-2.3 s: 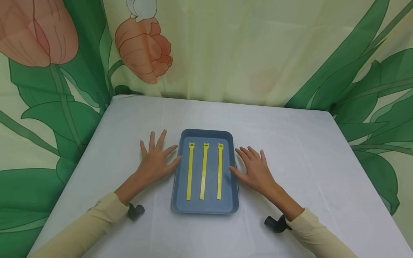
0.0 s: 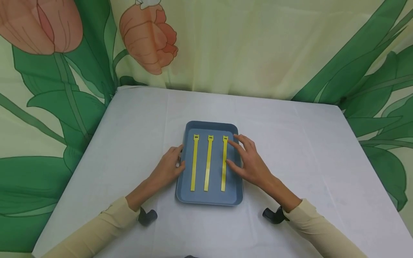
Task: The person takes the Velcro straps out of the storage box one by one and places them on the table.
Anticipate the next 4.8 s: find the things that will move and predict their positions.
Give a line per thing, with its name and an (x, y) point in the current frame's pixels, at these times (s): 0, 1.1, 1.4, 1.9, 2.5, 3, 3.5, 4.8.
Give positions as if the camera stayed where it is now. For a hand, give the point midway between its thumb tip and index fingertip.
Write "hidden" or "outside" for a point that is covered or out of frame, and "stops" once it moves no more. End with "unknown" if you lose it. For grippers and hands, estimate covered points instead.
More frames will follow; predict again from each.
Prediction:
right hand: (230, 152) (228, 154) (224, 156) (217, 160) (212, 161) (212, 156) (207, 157) (203, 154)

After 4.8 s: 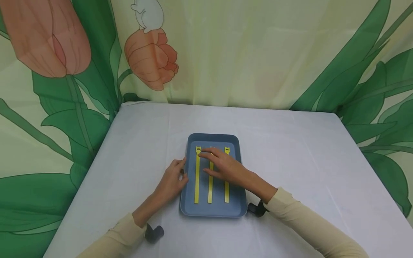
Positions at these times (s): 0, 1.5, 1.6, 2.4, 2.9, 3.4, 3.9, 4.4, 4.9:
right hand: (203, 165) (196, 161) (195, 162) (197, 172) (196, 174) (195, 177) stops

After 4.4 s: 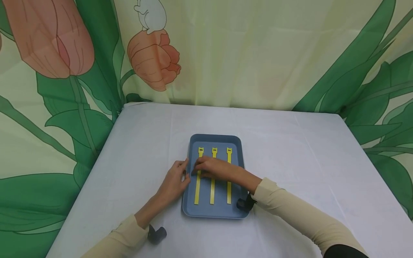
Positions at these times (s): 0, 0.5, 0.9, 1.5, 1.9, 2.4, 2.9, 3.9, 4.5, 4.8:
yellow Velcro strap: (199, 176) (197, 177) (197, 176) (196, 178) (195, 175) (199, 172) (205, 170) (219, 165) (224, 164) (226, 163)
right hand: (198, 177) (197, 178) (196, 178) (195, 179) (194, 175) (200, 173) (207, 170) (221, 169) (226, 166) (228, 164)

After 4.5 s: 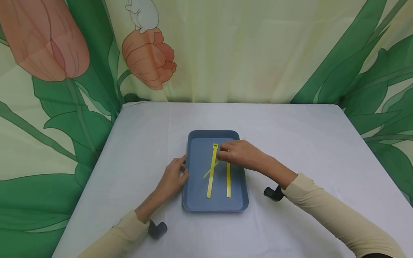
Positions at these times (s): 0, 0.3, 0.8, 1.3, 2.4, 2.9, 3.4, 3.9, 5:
yellow Velcro strap: (221, 158) (223, 157) (227, 157) (230, 155) (233, 154) (237, 155) (241, 156) (245, 157) (253, 156)
right hand: (223, 161) (225, 159) (229, 157) (231, 156) (235, 155) (239, 157) (243, 158) (246, 159) (254, 158)

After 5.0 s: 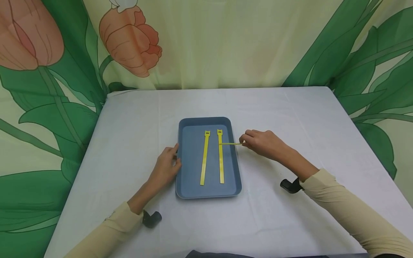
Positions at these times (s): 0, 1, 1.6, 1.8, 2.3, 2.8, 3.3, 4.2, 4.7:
yellow Velcro strap: (245, 143) (248, 145) (250, 146) stops

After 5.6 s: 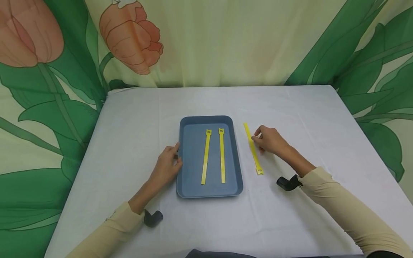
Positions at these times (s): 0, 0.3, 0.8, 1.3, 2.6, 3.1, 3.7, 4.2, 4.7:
right hand: (256, 139) (254, 137) (250, 136) (246, 136) (232, 135) (228, 138) (221, 141) (212, 150) (208, 156)

